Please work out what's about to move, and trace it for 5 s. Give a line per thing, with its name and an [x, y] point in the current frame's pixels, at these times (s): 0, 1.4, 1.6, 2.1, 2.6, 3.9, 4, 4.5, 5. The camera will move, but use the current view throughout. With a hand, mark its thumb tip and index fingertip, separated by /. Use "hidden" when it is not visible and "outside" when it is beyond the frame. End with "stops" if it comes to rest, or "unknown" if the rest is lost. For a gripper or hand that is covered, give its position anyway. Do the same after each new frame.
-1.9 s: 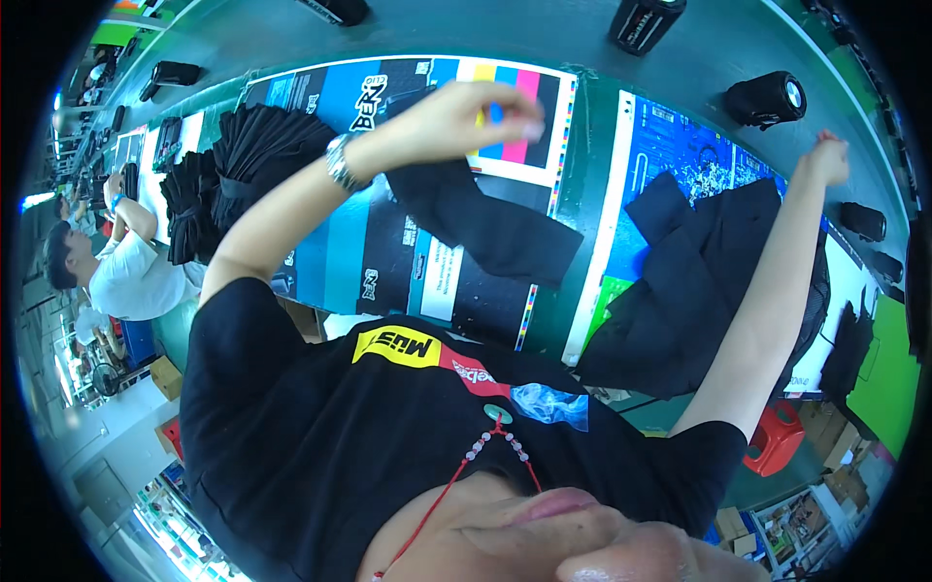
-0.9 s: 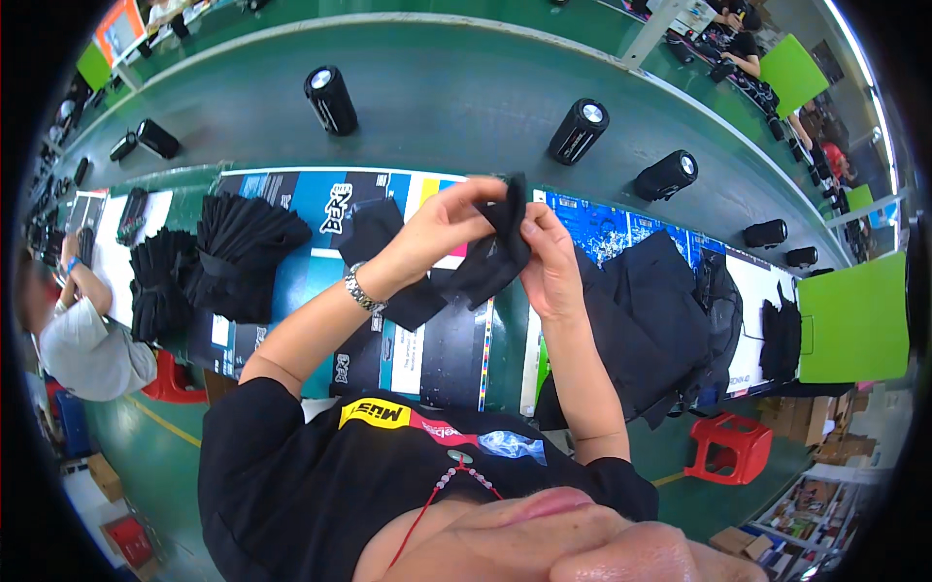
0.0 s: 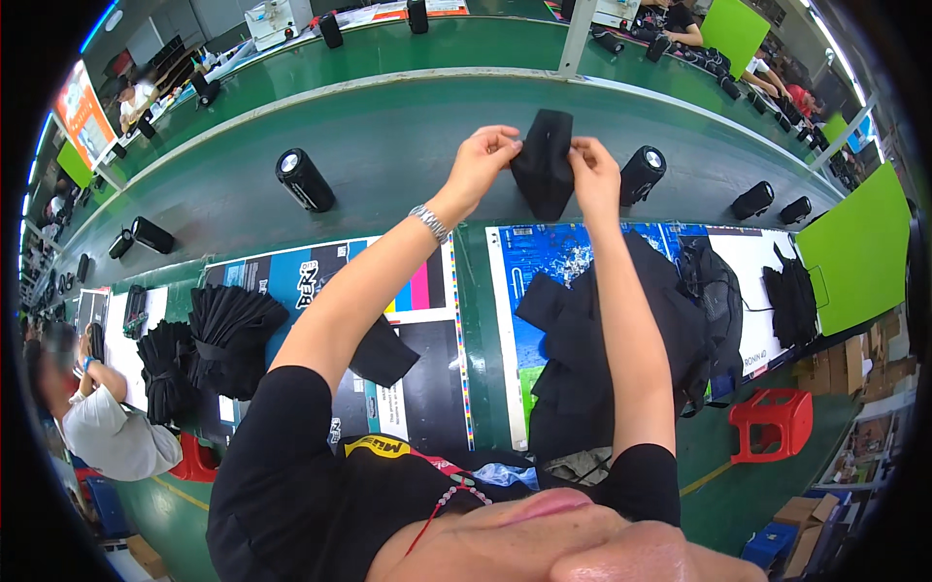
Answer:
black cylindrical speaker: hidden [543, 180] [545, 186] [536, 166] [506, 155] [542, 186] [542, 186] [545, 171] [582, 187]
black fabric sleeve: [545, 163] [543, 185] [544, 195] [536, 174] [506, 153] [545, 165] [545, 165] [546, 179] [581, 192]
left hand: [518, 144]/[523, 146] [530, 159]/[540, 159] [520, 169]/[525, 162] [500, 111]/[531, 140] [451, 133]/[496, 130] [499, 96]/[514, 99] [509, 101]/[536, 113] [514, 146]/[551, 154] [501, 177]/[503, 172]
right hand: [574, 150]/[569, 142] [563, 173]/[563, 184] [555, 180]/[561, 192] [560, 163]/[543, 154] [540, 144]/[520, 167] [609, 137]/[578, 140] [613, 124]/[577, 133] [573, 145]/[559, 145] [630, 169]/[610, 174]

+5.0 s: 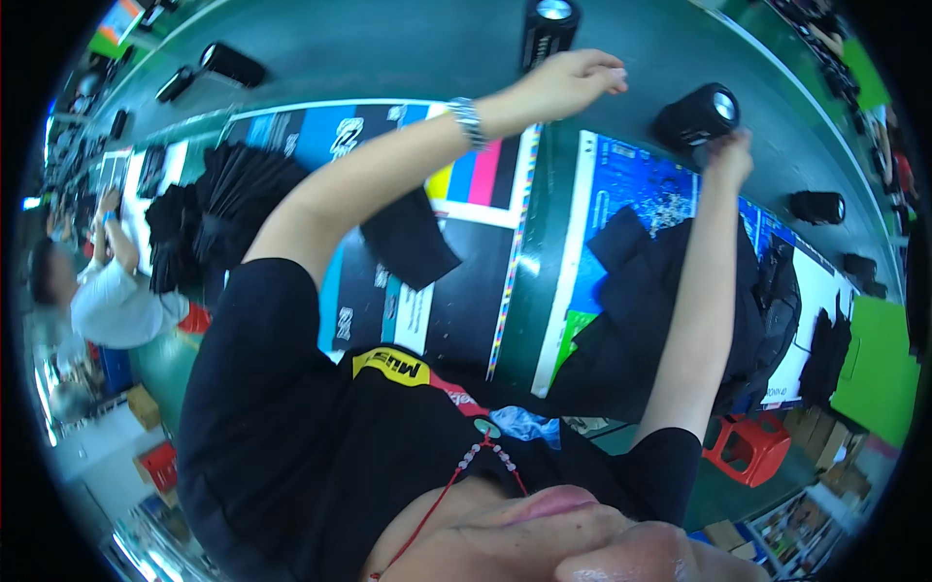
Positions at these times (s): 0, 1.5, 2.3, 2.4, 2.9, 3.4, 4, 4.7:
black cylindrical speaker: [549, 32] [549, 32] [549, 32] [549, 32] [549, 32] [549, 32] [549, 32] [619, 82]
black fabric sleeve: hidden [429, 186] [487, 201] [506, 184] [651, 78] [621, 29] [586, 63] [609, 94]
black fabric sleeve: [409, 240] [567, 237] [526, 269] [552, 258] [656, 116] [641, 95] [642, 130] [641, 161]
left hand: [614, 74]/[615, 68] [426, 162]/[440, 135] [503, 131]/[526, 145] [518, 120]/[536, 135] [632, 51]/[632, 48] outside [567, 23]/[566, 41] [585, 58]/[581, 56]
right hand: [748, 126]/[725, 120] [587, 188]/[566, 183] [552, 179]/[557, 177] [565, 170]/[567, 170] [694, 84]/[698, 78] [652, 24]/[651, 24] [628, 66]/[619, 66] [634, 98]/[629, 99]

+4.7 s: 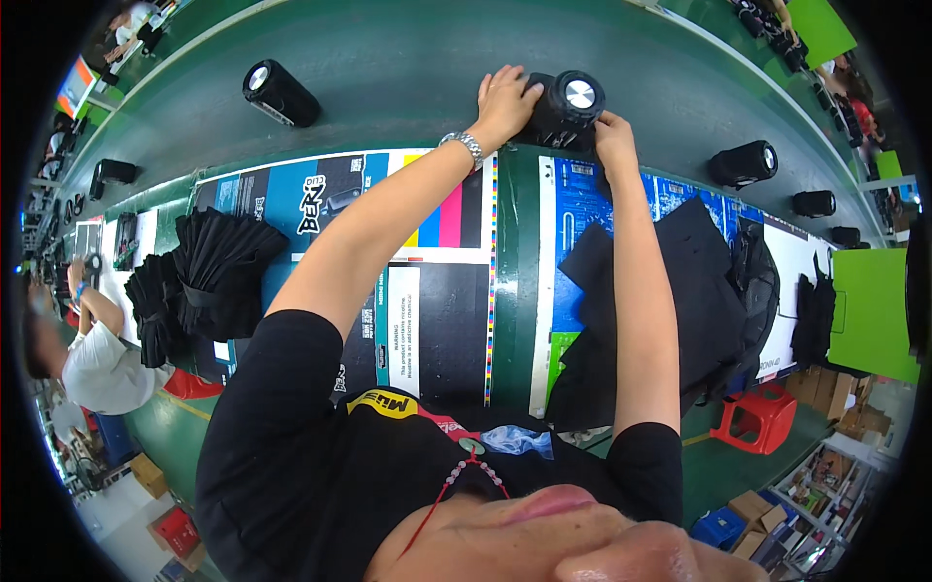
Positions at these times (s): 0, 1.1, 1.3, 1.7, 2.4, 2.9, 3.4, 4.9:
black cylindrical speaker: [571, 111] [547, 98] [582, 104] [620, 113] [625, 131] [593, 83] [619, 98] [700, 136]
black fabric sleeve: [562, 116] [542, 97] [556, 98] [587, 97] [607, 102] [588, 77] [612, 106] [696, 139]
black fabric sleeve: [601, 178] [563, 157] [553, 152] [568, 147] [592, 138] hidden hidden [415, 218]
left hand: [535, 83]/[531, 81] [547, 47]/[541, 48] [550, 54]/[536, 62] [560, 51]/[550, 38] [603, 79]/[585, 67] [572, 17]/[602, 39] [569, 50]/[592, 70] [402, 207]/[407, 186]
right hand: [587, 115]/[583, 117] [533, 87]/[572, 63] [539, 86]/[573, 75] [547, 85]/[575, 74] [579, 97]/[605, 78] [636, 34]/[598, 38] [620, 65]/[608, 64] [438, 210]/[433, 188]

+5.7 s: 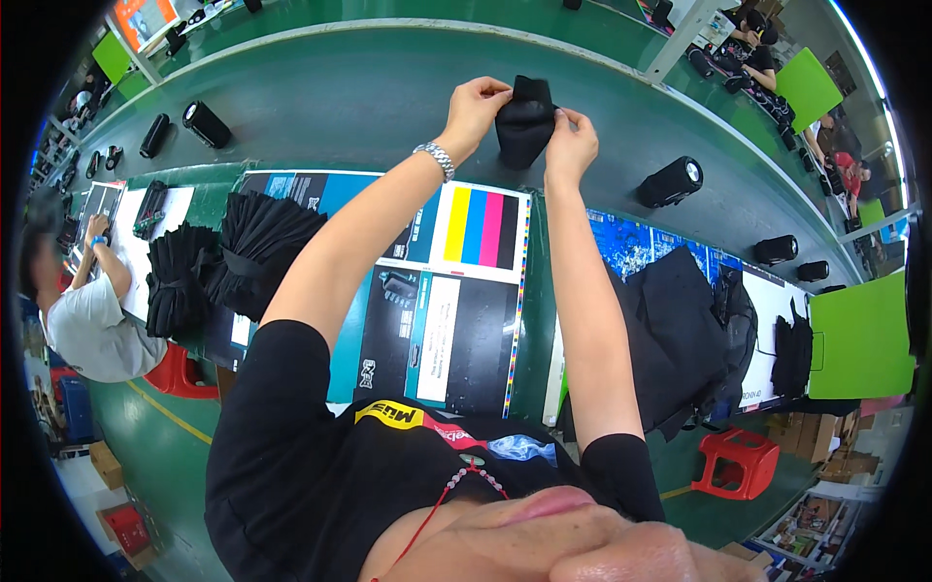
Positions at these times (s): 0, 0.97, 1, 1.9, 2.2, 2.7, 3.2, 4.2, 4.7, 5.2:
black cylindrical speaker: [514, 134] [514, 134] [514, 134] [531, 132] [508, 136] [513, 133] [533, 146] [563, 157] [578, 167] [612, 147]
black fabric sleeve: [524, 124] [517, 132] [521, 137] [517, 147] [507, 142] [520, 143] [524, 151] [559, 161] [575, 173] [612, 149]
left hand: [513, 92]/[515, 93] [517, 97]/[520, 111] [518, 105]/[519, 118] [489, 83]/[529, 106] [471, 95]/[526, 102] [487, 72]/[498, 77] [540, 113]/[530, 118] [544, 100]/[576, 123] [546, 119]/[560, 139] [368, 243]/[361, 212]
right hand: [564, 112]/[564, 113] [539, 122]/[540, 127] [543, 125]/[543, 130] [557, 132]/[534, 127] [550, 123]/[509, 137] [506, 130]/[544, 107] [524, 139]/[543, 132] [603, 108]/[566, 113] [633, 145]/[604, 139] [591, 133]/[636, 127]

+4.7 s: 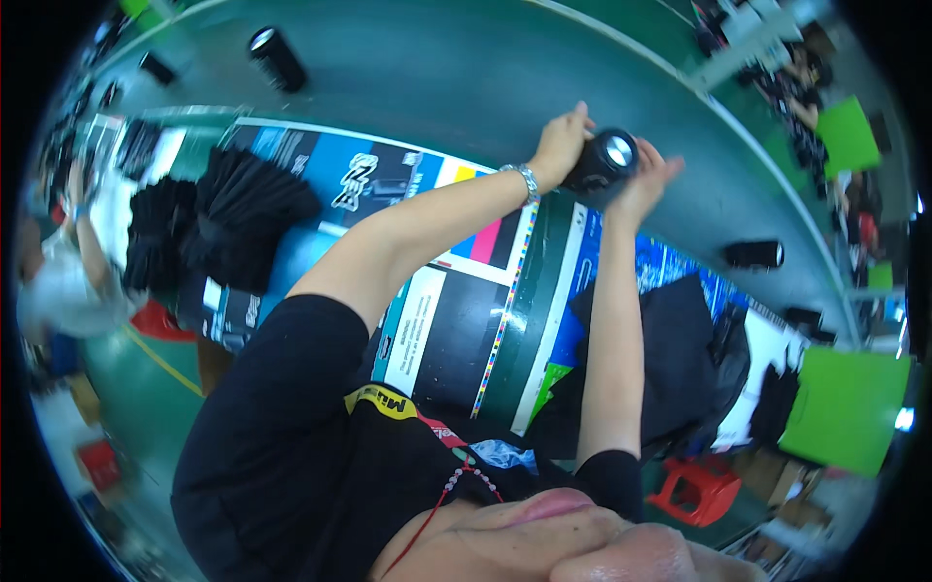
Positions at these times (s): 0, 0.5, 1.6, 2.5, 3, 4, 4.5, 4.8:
black cylindrical speaker: [601, 162] [641, 147] [697, 194] stops
black fabric sleeve: [597, 164] [637, 149] [694, 196] stops
bundle of black fabric sleeves: [245, 214] [245, 214] [241, 222] [273, 233] [279, 218] [218, 262] stops
black fabric tie strip: [216, 233] [216, 233] [193, 241] [231, 246] [197, 340] [556, 332] [838, 407] hidden
left hand: [576, 103]/[587, 126] [346, 224]/[341, 187] [271, 268]/[244, 256] [265, 297]/[247, 301] [163, 316]/[171, 331] [369, 296]/[401, 207] [375, 278]/[400, 253] [302, 227]/[301, 205]
right hand: [668, 152]/[637, 137] [624, 128]/[674, 131] [292, 243]/[247, 186] [313, 251]/[279, 199] [325, 220]/[289, 179] [577, 300]/[577, 266] [821, 384]/[813, 378] [762, 296]/[756, 279]

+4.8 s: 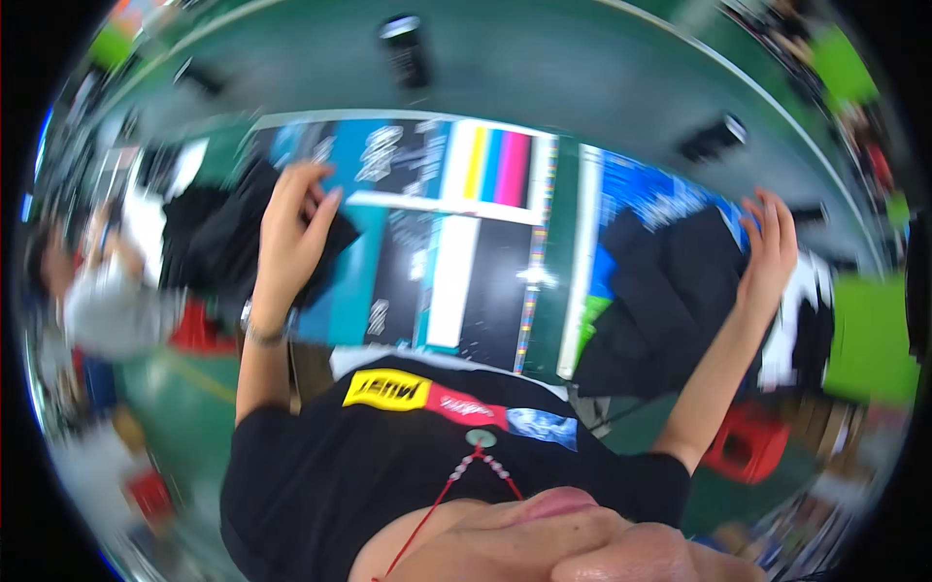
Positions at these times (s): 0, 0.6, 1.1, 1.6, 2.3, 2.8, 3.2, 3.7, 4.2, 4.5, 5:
bundle of black fabric sleeves: [255, 233] [242, 239] [276, 222] [250, 226] [265, 219] stops
black fabric sleeve: hidden hidden hidden [381, 203] [434, 207] [413, 153] [439, 184] [444, 216] [514, 173] [559, 80] [559, 50]
black fabric sleeve: hidden hidden hidden hidden [477, 225] [485, 265] [480, 259] [493, 265] [568, 232] [598, 147] [592, 112]
left hand: [330, 198]/[327, 178] [310, 225]/[286, 206] [271, 202]/[228, 193] [375, 224]/[358, 180] [420, 175]/[418, 164] [417, 179]/[399, 166] [381, 151]/[400, 120] [447, 183]/[455, 179] [499, 159]/[511, 159] [541, 60]/[542, 58] [541, 36]/[544, 42]
right hand: [771, 205]/[762, 191] [343, 256]/[357, 234] [325, 216]/[346, 208] [392, 176]/[415, 189] [468, 169]/[480, 158] [466, 184]/[465, 168] [464, 183]/[457, 170] [471, 197]/[479, 183] [556, 155]/[555, 145] [596, 78]/[599, 77] [589, 51]/[581, 57]

